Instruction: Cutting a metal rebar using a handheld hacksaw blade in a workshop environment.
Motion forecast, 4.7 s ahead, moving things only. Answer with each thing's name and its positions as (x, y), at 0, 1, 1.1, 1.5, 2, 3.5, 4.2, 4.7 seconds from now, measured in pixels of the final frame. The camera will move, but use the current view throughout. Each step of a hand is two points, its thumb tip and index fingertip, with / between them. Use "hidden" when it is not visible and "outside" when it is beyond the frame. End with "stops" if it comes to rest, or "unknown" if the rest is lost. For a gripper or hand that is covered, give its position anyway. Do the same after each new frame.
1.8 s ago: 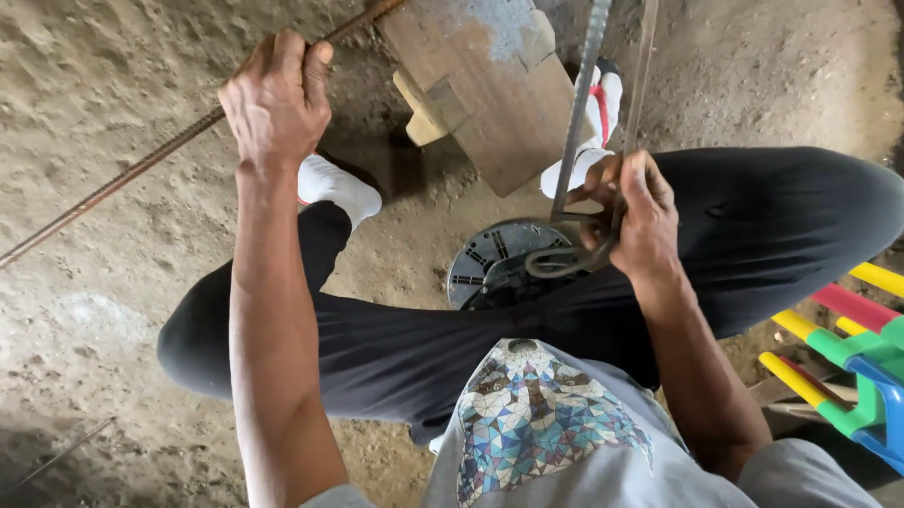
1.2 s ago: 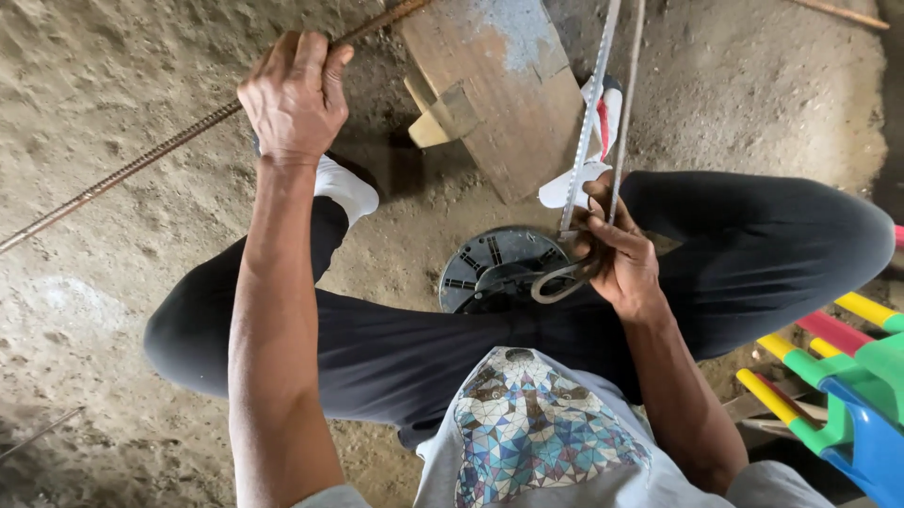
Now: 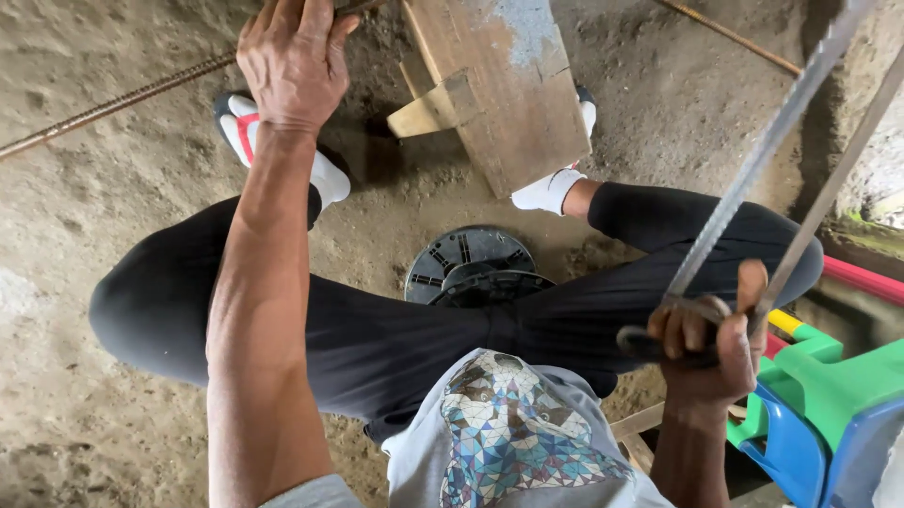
metal-framed hacksaw: (798, 162) (574, 35) (572, 38) (575, 45) (572, 85) (568, 50) (566, 45) (579, 55)
long rusty rebar: (370, 4) outside outside outside outside outside outside outside
left hand: (347, 14)/outside (349, 14)/outside (348, 14)/outside (359, 19)/(309, 36) (360, 11)/(305, 52) outside/(316, 31) outside/(311, 35) outside/(313, 39)
right hand: (728, 317)/(750, 257) (597, 119)/(595, 80) (589, 121)/(599, 84) (592, 120)/(574, 105) (597, 182)/(581, 169) (608, 180)/(588, 183) (590, 157)/(575, 156) (593, 177)/(585, 187)

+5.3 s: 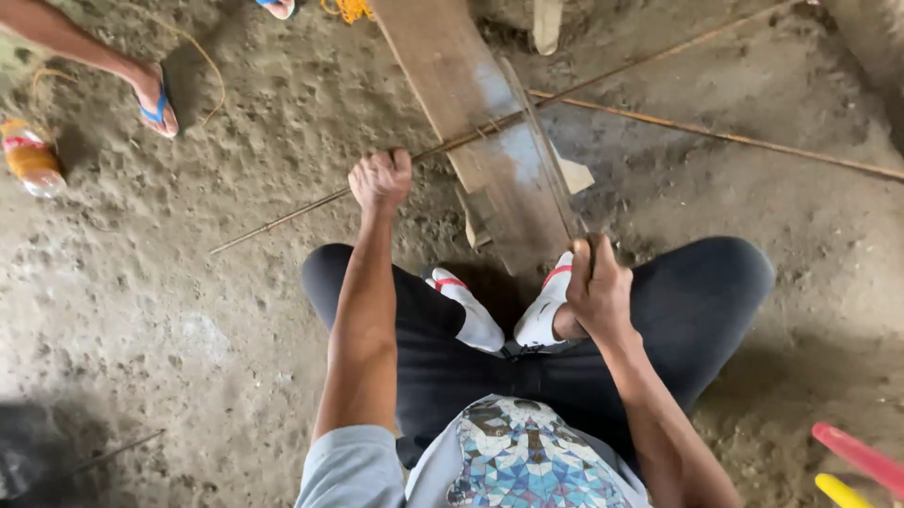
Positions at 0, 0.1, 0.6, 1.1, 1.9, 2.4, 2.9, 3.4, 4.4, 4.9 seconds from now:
metal-framed hacksaw: (547, 158) (533, 134) (523, 154) (499, 101) (531, 149) (507, 95) (492, 84) (509, 116) (503, 110) (486, 69)
left hand: (394, 147)/(392, 165) (395, 150)/(393, 170) (399, 151)/(396, 170) (403, 152)/(399, 167) (420, 161)/(399, 181) (417, 166)/(401, 173) (403, 147)/(399, 167) stops
right hand: (575, 236)/(574, 248) (567, 221)/(565, 236) (550, 235)/(548, 247) (528, 181)/(530, 193) (552, 232)/(554, 237) (534, 165)/(533, 177) (521, 150)/(519, 159) (542, 200)/(541, 209) (539, 189)/(539, 199) (520, 133)/(518, 146)

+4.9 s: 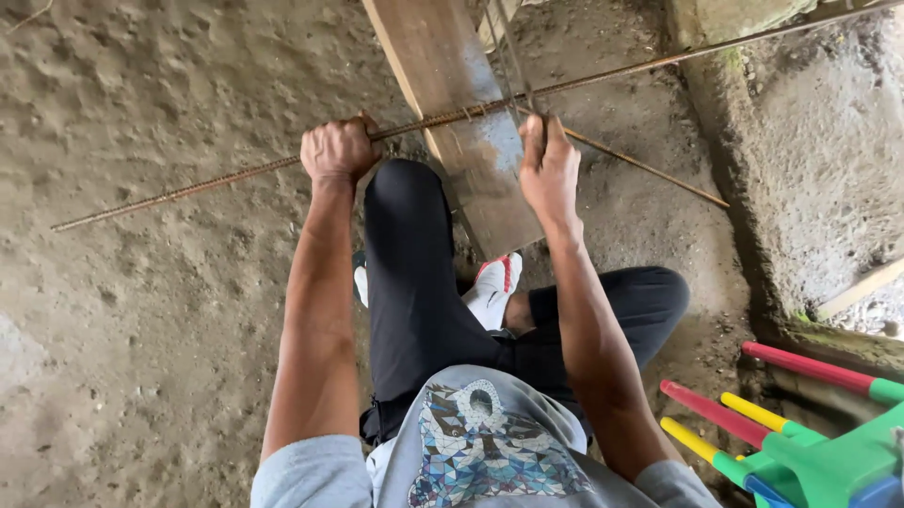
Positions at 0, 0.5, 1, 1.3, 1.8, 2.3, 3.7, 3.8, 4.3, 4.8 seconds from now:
metal-framed hacksaw: (511, 54) (516, 70) (530, 140) (513, 44) (521, 76) (523, 135) (520, 90) (507, 23) (525, 114) (527, 125)
right hand: (538, 125)/(526, 137) (546, 144)/(532, 156) (567, 226)/(550, 233) (536, 104)/(524, 118) (546, 153)/(531, 164) (559, 208)/(543, 231) (552, 154)/(536, 186) (539, 90)/(521, 131) (553, 189)/(536, 215) (555, 197)/(539, 224)

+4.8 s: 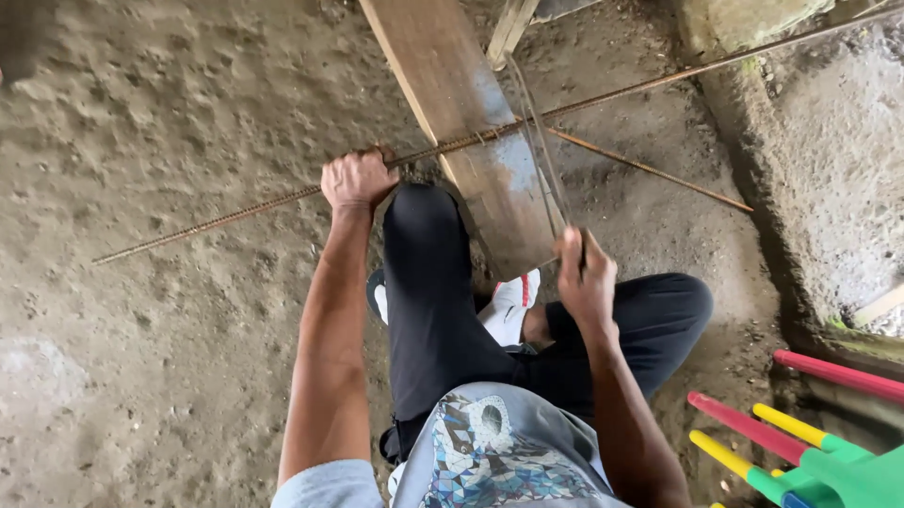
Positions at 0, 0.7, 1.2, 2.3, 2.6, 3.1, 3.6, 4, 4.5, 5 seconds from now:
metal-framed hacksaw: (542, 152) (543, 162) (528, 99) (516, 56) (536, 139) (520, 55) (529, 75) (545, 170) (533, 102) (519, 65)
right hand: (572, 222)/(557, 248) (573, 233)/(558, 255) (557, 180)/(547, 209) (546, 126)/(536, 155) (566, 212)/(555, 238) (543, 117)/(533, 151) (555, 143)/(544, 171) (576, 236)/(565, 262) (566, 174)/(550, 204) (546, 132)/(536, 162)

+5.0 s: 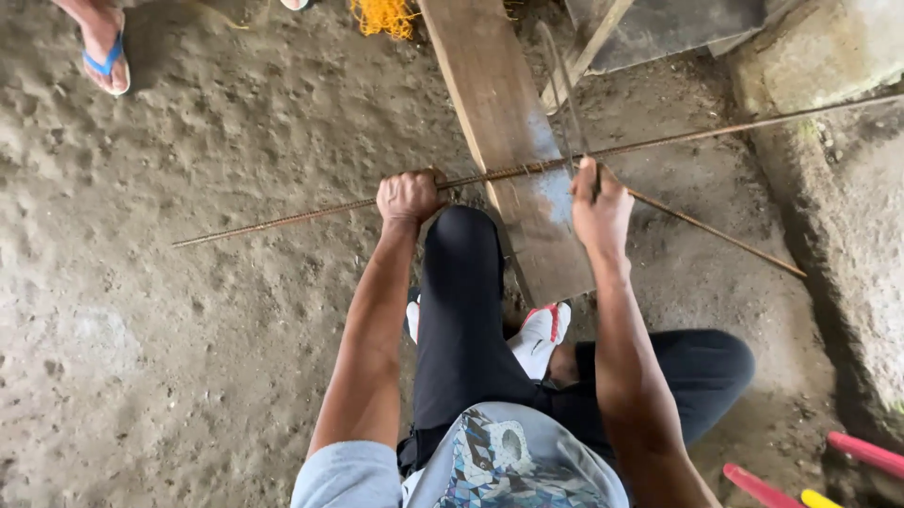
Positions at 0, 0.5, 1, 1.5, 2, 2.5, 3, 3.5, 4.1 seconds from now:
metal-framed hacksaw: (566, 106) (579, 145) (589, 203) (576, 164) (567, 105) (575, 143) (589, 206) (573, 141) (574, 111)
right hand: (587, 168)/(575, 196) (600, 213)/(587, 237) (620, 282)/(600, 306) (602, 239)/(589, 263) (592, 160)/(576, 193) (602, 219)/(587, 243) (619, 284)/(600, 306) (601, 211)/(589, 235) (591, 169)/(580, 198)

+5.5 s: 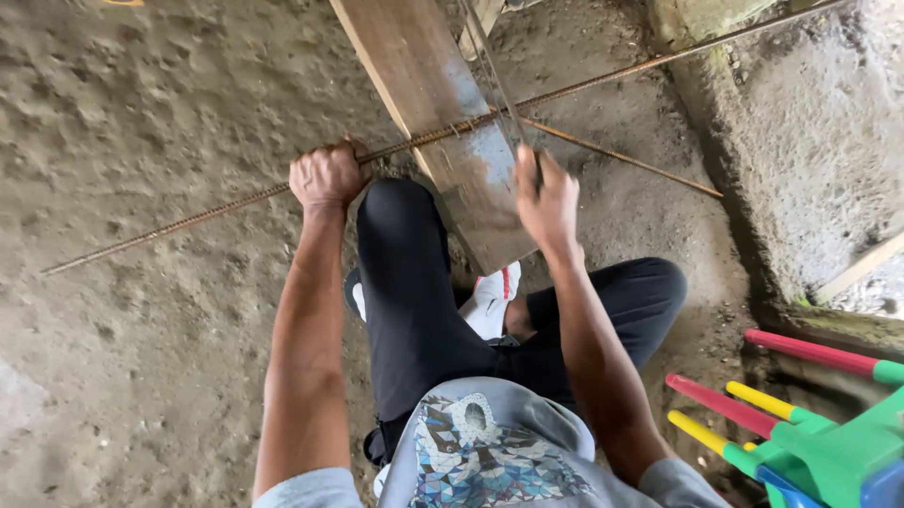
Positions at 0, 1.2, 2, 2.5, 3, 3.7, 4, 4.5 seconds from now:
metal-framed hacksaw: (499, 82) (500, 55) (492, 64) (507, 71) (525, 152) (523, 144) (503, 75) (502, 72)
left hand: (353, 141)/(346, 164) (357, 139)/(350, 160) (353, 137)/(347, 161) (355, 138)/(347, 160) (383, 169)/(351, 174) (377, 164)/(352, 169) (376, 172)/(360, 176) (379, 170)/(359, 176)
right hand: (526, 152)/(521, 185) (522, 124)/(517, 156) (523, 139)/(518, 171) (535, 140)/(521, 172) (558, 227)/(549, 254) (547, 215)/(545, 242) (531, 143)/(526, 177) (527, 137)/(518, 171)

